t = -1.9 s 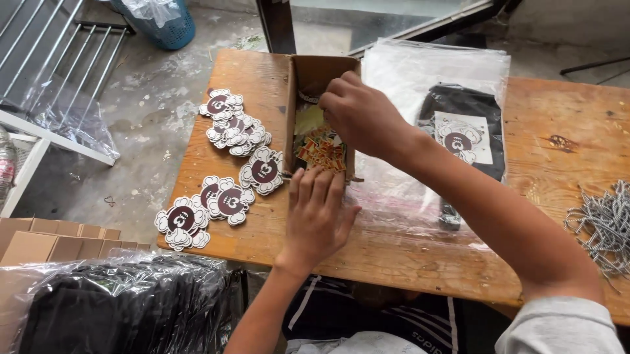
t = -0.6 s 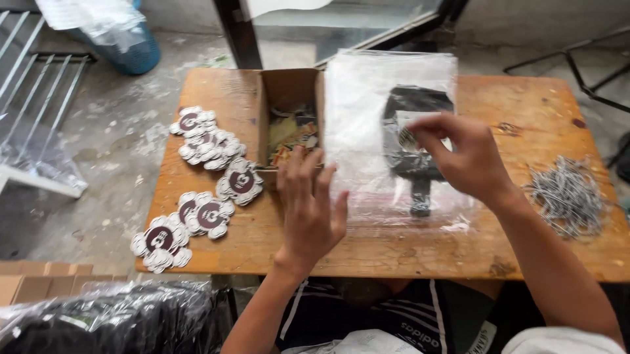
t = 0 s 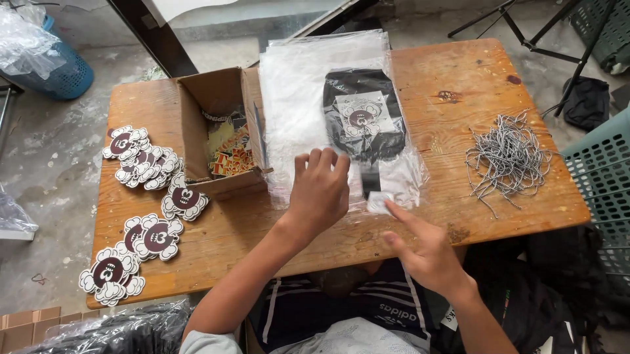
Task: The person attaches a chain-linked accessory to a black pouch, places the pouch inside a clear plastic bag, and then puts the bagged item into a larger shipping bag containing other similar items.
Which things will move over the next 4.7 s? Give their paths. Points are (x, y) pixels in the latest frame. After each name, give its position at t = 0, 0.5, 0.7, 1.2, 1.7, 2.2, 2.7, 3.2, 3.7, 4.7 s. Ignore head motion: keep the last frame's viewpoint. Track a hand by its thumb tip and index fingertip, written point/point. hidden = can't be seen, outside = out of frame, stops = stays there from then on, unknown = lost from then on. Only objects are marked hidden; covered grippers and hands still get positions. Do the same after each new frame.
black pouch with white printed patch: (363, 115) (363, 115) (363, 115) (363, 115) (363, 115) (364, 113) (372, 132) (369, 134) (367, 130) (276, 292)
clear plastic bag: (340, 126) (340, 123) (339, 124) (340, 126) (342, 124) (343, 118) (345, 127) (344, 129) (355, 135) (247, 314)
small sticker: (380, 203) (368, 126) (366, 115) (365, 112) (365, 112) hidden hidden hidden hidden hidden
left hand: (338, 185)/(342, 173) (357, 176)/(361, 172) (353, 181)/(358, 175) (296, 217)/(305, 198) (296, 203)/(305, 198) (296, 191)/(292, 187) (299, 161)/(297, 162) (332, 198)/(341, 170) (343, 174)/(350, 155) (214, 318)/(200, 301)
right hand: (383, 234)/(382, 203) (342, 133)/(359, 114) (335, 125)/(363, 106) (375, 235)/(397, 192) (423, 180)/(410, 175) (433, 158)/(421, 164) (427, 125)/(423, 143) (412, 137)/(416, 149) (372, 178)/(370, 161) (337, 268)/(321, 237)

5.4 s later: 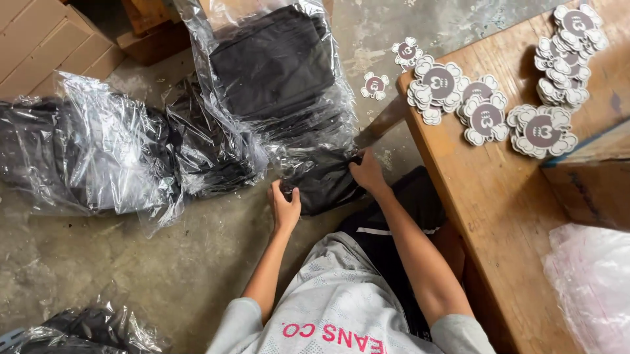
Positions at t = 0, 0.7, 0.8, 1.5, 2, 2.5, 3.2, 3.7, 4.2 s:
black pouch with white printed patch: (323, 185) (324, 181) (326, 180) (336, 188) stops
clear plastic bag: (323, 185) (324, 181) (326, 180) (336, 188) stops
left hand: (296, 190)/(282, 182) (300, 177)/(289, 177) (302, 180)/(288, 177) outside outside outside outside outside outside
right hand: (351, 165)/(357, 156) (354, 156)/(363, 147) (357, 158)/(371, 143) outside outside outside outside outside outside

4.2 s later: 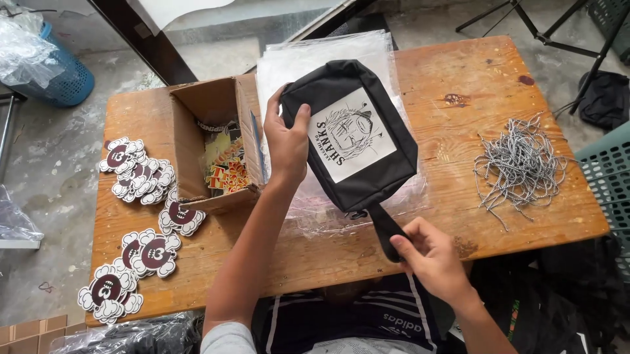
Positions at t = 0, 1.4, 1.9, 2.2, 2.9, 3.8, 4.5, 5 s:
black pouch with white Shanks patch: (348, 136) (342, 156) stops
short metal ball chain: hidden hidden (404, 173) hidden hidden hidden (357, 148) (359, 153)
skull-and-crossbones tag: hidden hidden hidden hidden (129, 259) (340, 157) (341, 159) (345, 162)
left hand: (305, 104)/(291, 86) (395, 241)/(406, 229) (224, 289)/(229, 283) (175, 339)/(183, 337) (148, 348)/(159, 342) (354, 157)/(342, 161) (344, 162)/(336, 166) (346, 165)/(338, 170)
right hand: (393, 240)/(405, 248) (547, 125)/(546, 126) (393, 115)/(394, 122) (190, 270)/(188, 262) (121, 281)/(138, 246) (392, 103)/(375, 95) (362, 150)/(365, 151) (363, 156)/(365, 157)

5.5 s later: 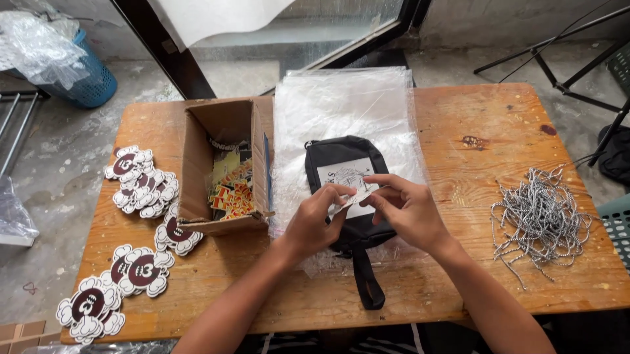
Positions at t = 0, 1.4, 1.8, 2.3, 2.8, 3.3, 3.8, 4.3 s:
black pouch with white Shanks patch: (348, 191) (345, 188) (346, 166) (351, 167) (350, 169) (344, 163) stops
short metal ball chain: (368, 187) (386, 191) (392, 173) (374, 194) (356, 214) (375, 223) (359, 201) (357, 204)
skull-and-crossbones tag: (352, 198) (368, 205) (379, 184) (374, 203) (367, 206) (357, 214) (367, 215) (360, 217)
left hand: (350, 205)/(341, 211) (336, 193)/(312, 173) (328, 215)/(348, 191) (346, 230)/(350, 210) (348, 223)/(346, 230) (335, 193)/(336, 203) (345, 204)/(347, 195) (340, 207)/(344, 196)
right hand: (370, 196)/(364, 182) (396, 181)/(397, 181) (400, 169)/(398, 172) (368, 230)/(364, 221) (360, 228)/(360, 215) (381, 215)/(370, 205) (372, 191)/(366, 189) (366, 194)/(354, 188)

